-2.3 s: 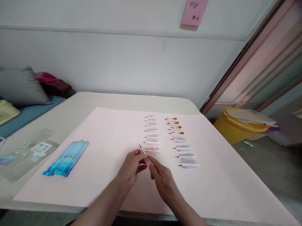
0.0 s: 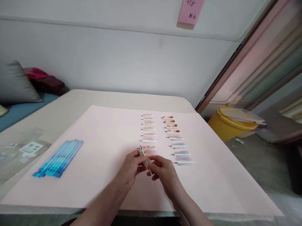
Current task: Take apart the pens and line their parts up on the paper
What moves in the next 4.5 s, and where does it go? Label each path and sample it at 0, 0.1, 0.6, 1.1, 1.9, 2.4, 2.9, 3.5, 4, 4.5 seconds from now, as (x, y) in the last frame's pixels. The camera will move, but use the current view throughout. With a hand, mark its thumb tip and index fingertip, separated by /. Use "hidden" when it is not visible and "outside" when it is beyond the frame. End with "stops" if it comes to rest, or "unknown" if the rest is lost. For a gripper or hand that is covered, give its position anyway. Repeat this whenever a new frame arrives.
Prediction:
white pen refill: (146, 159) (146, 159) (146, 158) (144, 156) (149, 167) (156, 158) (157, 157) (152, 158) stops
pale patterned pen front barrel: (144, 156) (144, 156) (143, 155) (143, 155) (144, 162) (150, 157) (149, 155) stops
pale patterned pen rear barrel: (150, 163) (150, 163) (150, 161) (150, 162) (151, 166) (156, 157) stops
left hand: (149, 157)/(147, 159) (149, 157)/(147, 159) (150, 158)/(148, 158) (150, 158)/(147, 159) (144, 157)/(144, 157) (148, 155)/(145, 156) (143, 155)/(144, 156) (142, 155)/(145, 155) (140, 156)/(145, 154) (141, 158)/(146, 156)
right hand: (147, 162)/(146, 160) (147, 162)/(147, 159) (148, 162)/(146, 157) (149, 163)/(146, 159) (154, 171)/(148, 164) (161, 163)/(157, 153) (168, 162)/(163, 161) (161, 160)/(156, 160) (168, 156)/(164, 157) (164, 160)/(160, 161)

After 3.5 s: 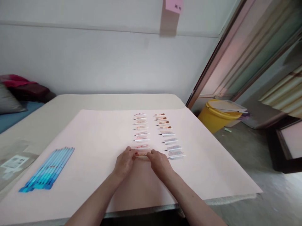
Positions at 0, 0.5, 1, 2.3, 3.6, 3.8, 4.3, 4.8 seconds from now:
blue pen rear barrel: hidden hidden hidden (94, 167) (137, 162) (141, 158) (138, 161) (137, 163)
light blue pen front barrel: hidden hidden hidden (98, 145) (131, 151) (135, 147) (124, 138) (124, 138)
left hand: (136, 155)/(139, 154) (133, 156)/(138, 154) (134, 158)/(140, 155) (93, 153)/(90, 155) (130, 148)/(130, 152) (132, 150)/(134, 148) (131, 149)/(131, 148) (131, 151)/(130, 150)
right hand: (154, 158)/(149, 158) (160, 153)/(157, 154) (156, 157)/(153, 159) (144, 165)/(145, 172) (136, 161)/(136, 167) (139, 158)/(138, 164) (138, 161)/(137, 167) (135, 161)/(134, 166)

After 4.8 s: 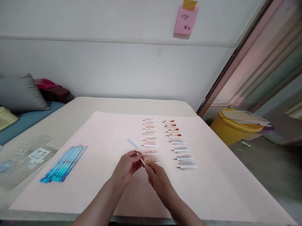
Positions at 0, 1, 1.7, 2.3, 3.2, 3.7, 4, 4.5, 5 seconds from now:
blue pen rear barrel: (148, 168) (161, 169) (164, 171) (155, 167) (156, 166) (159, 165) (157, 166) (154, 167) (151, 168)
white pen refill: (141, 159) (153, 151) (155, 152) (147, 157) (149, 154) (151, 153) (149, 154) (146, 156) (144, 159)
left hand: (141, 155)/(141, 154) (130, 147)/(132, 146) (140, 155)/(141, 159) (139, 147)/(140, 147) (134, 141)/(136, 138) (131, 145)/(133, 146) (134, 143)/(130, 148) (131, 143)/(130, 141) (135, 143)/(132, 139)
right hand: (146, 166)/(144, 171) (157, 159)/(153, 160) (160, 160)/(156, 161) (154, 165)/(150, 168) (155, 163)/(151, 165) (157, 162)/(152, 163) (154, 162)/(151, 165) (152, 165)/(148, 167) (151, 167)/(147, 170)

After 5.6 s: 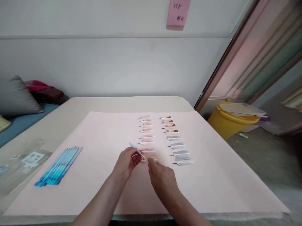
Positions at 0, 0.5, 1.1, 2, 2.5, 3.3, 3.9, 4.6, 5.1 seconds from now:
blue pen rear barrel: (149, 162) (152, 163) (152, 163) (151, 164) (151, 164) (151, 165) (156, 164) (152, 164) (150, 163)
light blue pen front barrel: (134, 148) (130, 149) (130, 148) (134, 150) (131, 151) (132, 151) (132, 151) (143, 153) (135, 154)
white pen refill: (143, 155) (144, 157) (144, 157) (145, 159) (144, 160) (144, 160) (145, 155) (143, 153) (135, 152)
left hand: (138, 148)/(138, 149) (132, 149)/(133, 149) (132, 148)/(133, 149) (137, 151)/(138, 151) (133, 151)/(133, 150) (134, 151)/(135, 151) (133, 150)/(135, 149) (147, 156)/(148, 154) (138, 152)/(138, 152)
right hand: (152, 165)/(149, 162) (155, 166)/(152, 164) (155, 167)/(152, 164) (155, 167)/(153, 167) (155, 168)/(153, 169) (155, 167)/(153, 168) (154, 162)/(148, 162) (152, 160)/(146, 159) (152, 163)/(147, 161)

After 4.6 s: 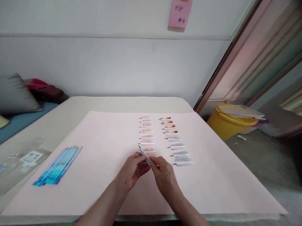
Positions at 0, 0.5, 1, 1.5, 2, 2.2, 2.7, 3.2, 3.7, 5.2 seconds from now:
blue pen rear barrel: (152, 164) (151, 163) (158, 171) (154, 171) (148, 165) (148, 165) (147, 166) (148, 167) (149, 158) (150, 153)
light blue pen front barrel: (143, 154) (135, 155) (151, 166) (147, 161) (141, 155) (141, 156) (140, 158) (141, 165) (140, 159) (145, 158)
white pen refill: (144, 153) (135, 152) (153, 167) (150, 164) (143, 157) (143, 158) (142, 159) (144, 166) (144, 161) (147, 156)
left hand: (148, 157)/(149, 154) (138, 152)/(139, 152) (158, 166)/(157, 163) (155, 163)/(155, 161) (148, 157)/(147, 156) (148, 158)/(147, 157) (147, 159)/(145, 159) (141, 160)/(139, 161) (139, 156)/(138, 155) (142, 155)/(142, 154)
right hand: (152, 160)/(146, 159) (152, 163)/(147, 161) (152, 158)/(150, 157) (151, 157)/(146, 153) (148, 161)/(145, 154) (147, 163)/(145, 154) (146, 165)/(143, 157) (146, 166)/(143, 163) (156, 153)/(149, 156) (154, 154)/(153, 152)

